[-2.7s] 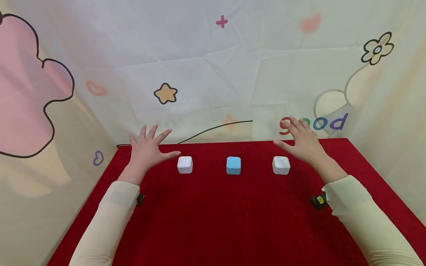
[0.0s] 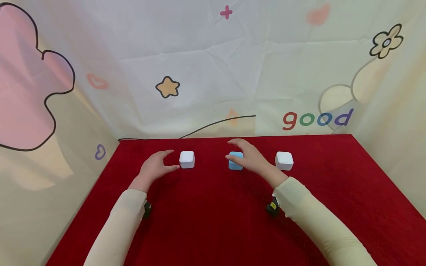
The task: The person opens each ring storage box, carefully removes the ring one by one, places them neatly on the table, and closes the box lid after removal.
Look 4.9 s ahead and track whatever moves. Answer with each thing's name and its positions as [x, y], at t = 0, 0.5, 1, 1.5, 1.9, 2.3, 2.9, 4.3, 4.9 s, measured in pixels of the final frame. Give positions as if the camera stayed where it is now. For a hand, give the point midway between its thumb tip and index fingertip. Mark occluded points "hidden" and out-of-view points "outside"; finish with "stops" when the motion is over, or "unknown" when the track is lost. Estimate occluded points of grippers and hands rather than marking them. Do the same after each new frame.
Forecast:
left hand: [180, 158] [181, 157] [183, 157] [184, 158] [185, 157] [187, 157] [187, 158] stops
right hand: [229, 149] [221, 150] [213, 152] [207, 154] [201, 156] [198, 155] [196, 155] stops

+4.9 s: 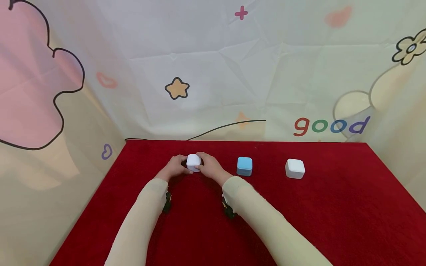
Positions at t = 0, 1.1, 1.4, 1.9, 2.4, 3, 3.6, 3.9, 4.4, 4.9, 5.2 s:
right hand: [200, 158] [200, 157] [200, 156] [200, 155] [200, 153] [201, 150] stops

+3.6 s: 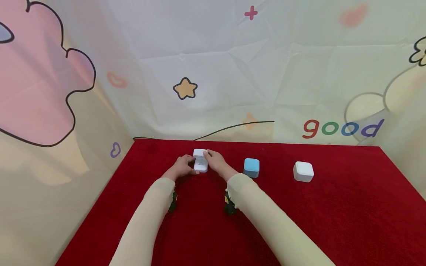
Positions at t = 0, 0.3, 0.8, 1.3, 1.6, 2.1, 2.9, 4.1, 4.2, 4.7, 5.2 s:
right hand: [208, 150] [208, 150] [208, 149] [209, 149] [209, 149] [211, 150] [211, 155] [205, 162] stops

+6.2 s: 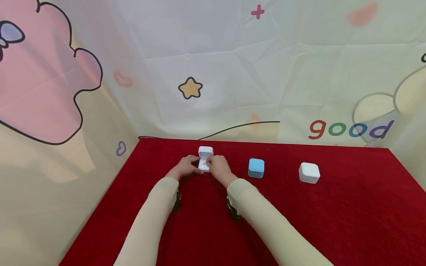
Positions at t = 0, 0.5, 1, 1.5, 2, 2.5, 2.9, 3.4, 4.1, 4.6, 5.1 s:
small silver ring: [205, 163] [205, 163] [205, 163] [206, 163] [205, 162] [205, 161] [205, 161] [206, 159] stops
right hand: [209, 162] [210, 161] [210, 161] [210, 161] [210, 160] [210, 159] [210, 158] [211, 156] stops

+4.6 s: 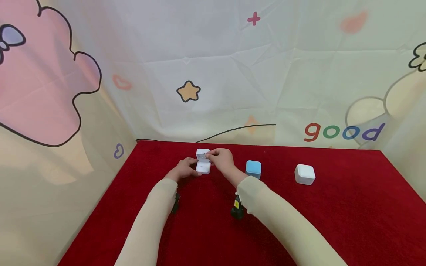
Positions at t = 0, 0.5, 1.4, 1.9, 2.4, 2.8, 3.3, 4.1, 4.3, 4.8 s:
small silver ring: [204, 156] [204, 158] [202, 165] [202, 170] [199, 176] [198, 180] [196, 184] [194, 191] stops
right hand: [209, 153] [209, 156] [208, 162] [207, 167] [205, 173] [203, 177] [202, 181] [201, 188] stops

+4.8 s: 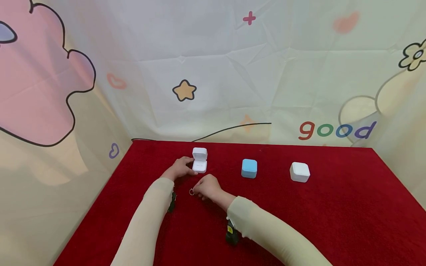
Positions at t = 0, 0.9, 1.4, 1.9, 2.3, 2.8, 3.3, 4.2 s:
right hand: [198, 188] [199, 188] [198, 187] [197, 185] [201, 178] [203, 169] [206, 157] [210, 148]

